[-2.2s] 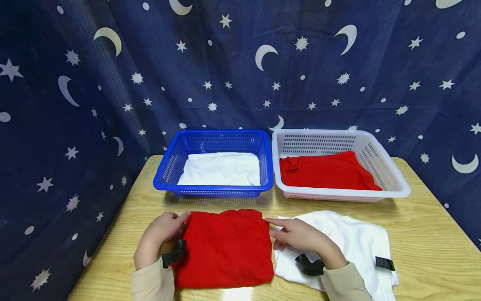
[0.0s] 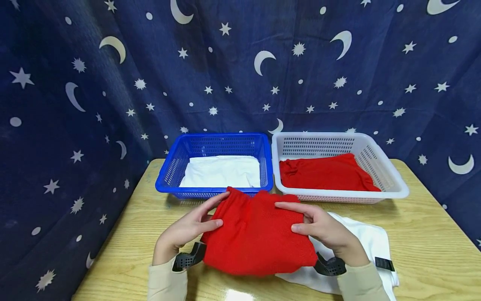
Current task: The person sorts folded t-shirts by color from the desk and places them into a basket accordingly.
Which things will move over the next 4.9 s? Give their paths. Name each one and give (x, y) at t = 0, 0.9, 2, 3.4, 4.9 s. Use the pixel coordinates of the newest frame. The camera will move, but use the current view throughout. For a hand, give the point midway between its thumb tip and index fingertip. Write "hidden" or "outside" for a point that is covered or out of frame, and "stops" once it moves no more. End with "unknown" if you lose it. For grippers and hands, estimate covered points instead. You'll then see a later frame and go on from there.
folded red t-shirt: (258, 234) (269, 199) (296, 172) (313, 163) (327, 164)
left hand: (225, 209) (225, 185) (253, 162) (280, 168) (301, 170)
right hand: (287, 217) (307, 193) (325, 168) (345, 154) (356, 155)

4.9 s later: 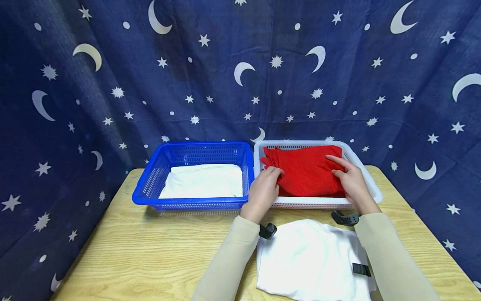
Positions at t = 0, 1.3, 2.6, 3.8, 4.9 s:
folded white t-shirt: (312, 261) (312, 261) (312, 261) (312, 261) (294, 258)
left hand: (281, 178) (292, 188) (254, 217) (254, 235) (260, 238)
right hand: (334, 162) (355, 161) (363, 223) (357, 237) (329, 239)

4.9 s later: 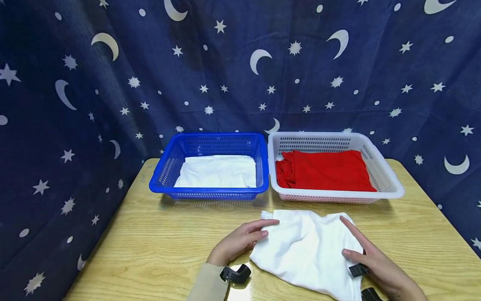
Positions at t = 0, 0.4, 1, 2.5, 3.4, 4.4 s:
folded white t-shirt: (310, 252) (306, 252) (304, 249) (285, 200) (252, 168) (223, 168)
left hand: (274, 230) (273, 229) (269, 228) (252, 178) (218, 161) (185, 156)
right hand: (345, 234) (339, 238) (339, 233) (332, 193) (292, 161) (257, 166)

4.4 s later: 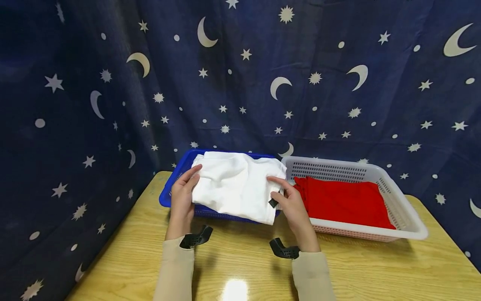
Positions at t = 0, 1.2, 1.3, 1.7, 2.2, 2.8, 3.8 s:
folded white t-shirt: (238, 186) (229, 182) (228, 182) (229, 183) (229, 185) stops
left hand: (200, 170) (198, 177) (198, 177) (199, 175) (199, 177) (202, 179) (207, 184)
right hand: (271, 186) (254, 184) (254, 184) (251, 185) (247, 190) stops

